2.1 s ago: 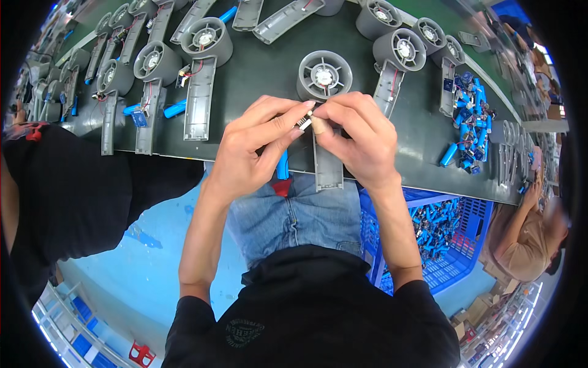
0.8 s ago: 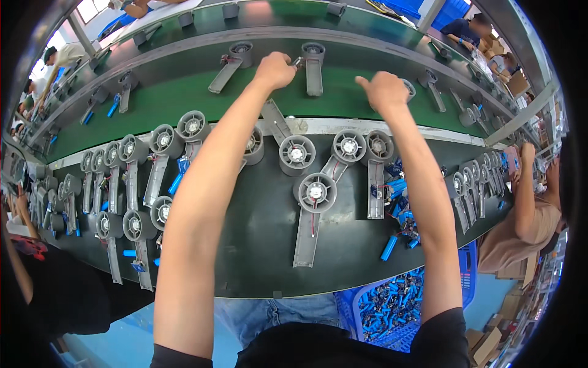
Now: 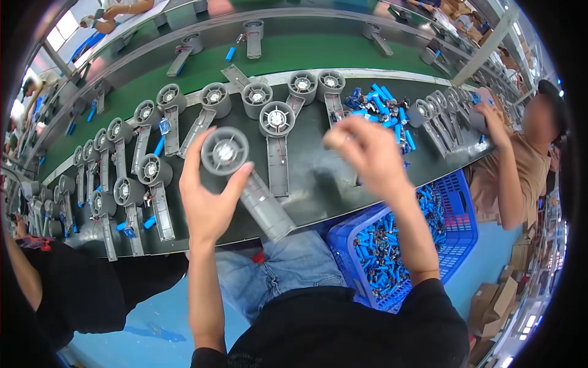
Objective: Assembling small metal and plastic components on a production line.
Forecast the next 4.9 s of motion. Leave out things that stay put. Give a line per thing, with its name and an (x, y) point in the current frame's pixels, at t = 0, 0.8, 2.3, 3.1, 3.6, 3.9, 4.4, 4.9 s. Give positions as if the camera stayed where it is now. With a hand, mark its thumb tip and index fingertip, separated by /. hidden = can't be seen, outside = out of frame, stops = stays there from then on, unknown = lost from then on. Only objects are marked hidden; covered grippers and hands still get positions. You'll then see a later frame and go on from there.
gray fan housing: (241, 173) (245, 184) stops
blue battery with circuit board: hidden (343, 158) (223, 225) (242, 236) stops
left hand: (245, 166)/(214, 131) (254, 186)/(233, 148) (234, 204)/(234, 192) (235, 211)/(230, 191) (236, 213)/(234, 194) stops
right hand: (327, 142)/(336, 128) (370, 109)/(348, 104) (254, 195)/(245, 188) (250, 199)/(247, 192) stops

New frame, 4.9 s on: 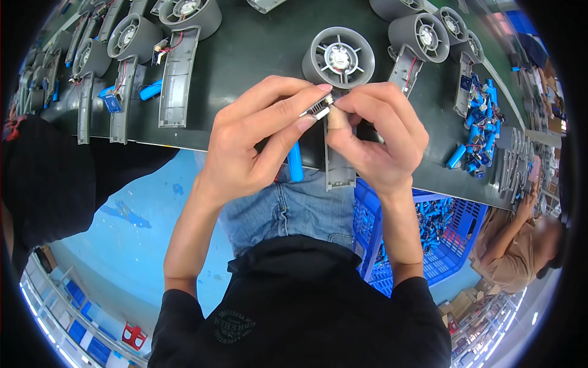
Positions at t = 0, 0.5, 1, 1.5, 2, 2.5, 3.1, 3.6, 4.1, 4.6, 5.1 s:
gray fan housing: hidden hidden hidden hidden hidden hidden hidden hidden outside outside (332, 96)
blue battery with circuit board: (295, 160) (295, 160) (294, 160) (288, 146) (285, 149) (286, 145) (294, 148) outside outside outside outside
left hand: (301, 119)/(324, 89) (301, 125)/(323, 93) (295, 126)/(323, 96) (288, 114)/(312, 85) (298, 100)/(304, 80) (298, 99)/(302, 80) (301, 104)/(317, 76) unknown
right hand: (331, 110)/(343, 105) (336, 104)/(341, 98) (334, 107)/(341, 103) (321, 110)/(330, 98) (316, 109)/(320, 100) (318, 108)/(324, 97) (337, 163)/(339, 166) outside outside outside (487, 94)/(484, 81)

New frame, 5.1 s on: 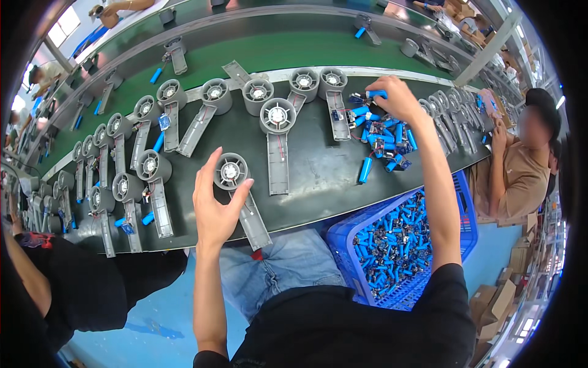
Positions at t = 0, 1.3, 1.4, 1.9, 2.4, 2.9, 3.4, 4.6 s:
blue battery with circuit board: (376, 94) (237, 242) (236, 243) (212, 215) (222, 219) (221, 213) (228, 204) (229, 208)
left hand: (248, 183)/(220, 150) (225, 230)/(221, 199) (223, 227)/(222, 198) (215, 211)/(224, 207) (231, 212)/(230, 211) (224, 214)/(222, 205) (226, 214)/(223, 192) (230, 216)/(229, 195)
right hand: (378, 96)/(370, 87) (260, 242)/(234, 234) (259, 243)/(234, 235) (264, 212)/(258, 201) (248, 204)/(237, 199) (239, 207)/(235, 201) (238, 201)/(237, 199) (240, 202)/(239, 197)

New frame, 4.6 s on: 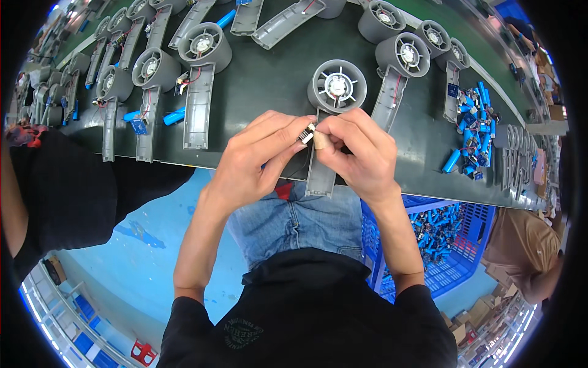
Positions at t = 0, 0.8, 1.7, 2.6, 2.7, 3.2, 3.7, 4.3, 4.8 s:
gray fan housing: (332, 110) (332, 103) outside outside outside outside hidden hidden hidden
gray fan housing: (303, 11) (303, 11) (303, 11) (324, 121) (325, 120) (337, 126) stops
blue battery with circuit board: (306, 135) (300, 115) outside outside outside outside hidden hidden hidden
blue battery with circuit board: hidden hidden hidden (467, 108) (472, 105) (426, 199) (268, 163) hidden hidden
left hand: (296, 145)/(310, 118) (297, 127)/(309, 103) outside (338, 110)/(336, 62) (336, 109)/(336, 64) (382, 175)/(425, 124) (245, 139)/(276, 104) (296, 135)/(311, 116) (295, 130)/(309, 115)
right hand: (318, 132)/(323, 126) (329, 155)/(338, 152) outside (466, 108)/(465, 97) (478, 107)/(477, 97) (403, 159)/(387, 176) (365, 157)/(360, 141) (322, 136)/(326, 125) (318, 133)/(323, 123)

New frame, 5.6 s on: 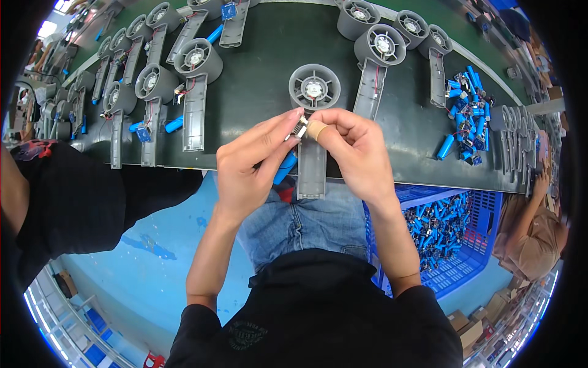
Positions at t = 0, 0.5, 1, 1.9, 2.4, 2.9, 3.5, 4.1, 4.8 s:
gray fan housing: (313, 110) (313, 110) (313, 110) (313, 110) (307, 112) outside outside stops
gray fan housing: (356, 16) (356, 16) (356, 16) (356, 16) (356, 16) (356, 16) (351, 15) (296, 68) (314, 102)
blue battery with circuit board: (286, 166) (287, 170) (285, 173) (278, 170) (285, 172) outside stops
blue battery with circuit board: hidden hidden hidden hidden hidden hidden hidden (454, 89) (445, 106)
left hand: (290, 142)/(301, 113) (291, 142)/(298, 114) (290, 141)/(299, 115) (288, 142)/(303, 120) (283, 141)/(297, 116) outside outside (288, 102)/(255, 102) (320, 131)/(320, 82)
right hand: (313, 127)/(304, 124) (310, 129)/(314, 122) (305, 127)/(313, 120) (306, 128)/(311, 122) (316, 154)/(322, 153) outside outside (452, 98)/(450, 84) (474, 87)/(468, 68)

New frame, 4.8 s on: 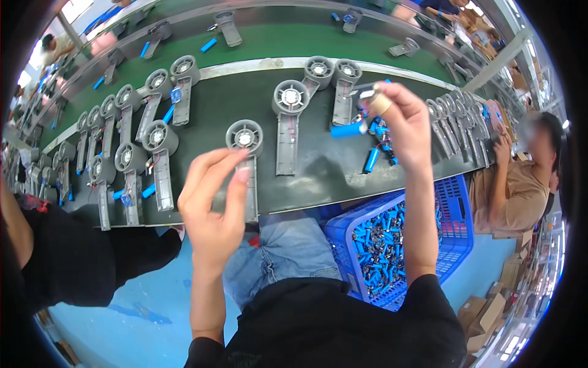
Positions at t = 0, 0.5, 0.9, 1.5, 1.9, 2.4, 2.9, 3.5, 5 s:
blue battery with circuit board: (349, 128) (205, 197) (215, 184) (226, 170) (237, 170) (239, 172) (239, 193) (236, 196) (235, 200)
left hand: (249, 177)/(239, 144) (218, 189)/(221, 163) (241, 176)/(241, 171) (231, 176)/(229, 160) (236, 181)/(233, 160) (238, 181)/(234, 160) (238, 185)/(238, 162) stops
right hand: (370, 102)/(362, 89) (280, 169)/(274, 161) (257, 175)/(249, 161) (249, 170)/(245, 161) (247, 168)/(247, 162) (248, 169)/(249, 162) (251, 173)/(250, 166) stops

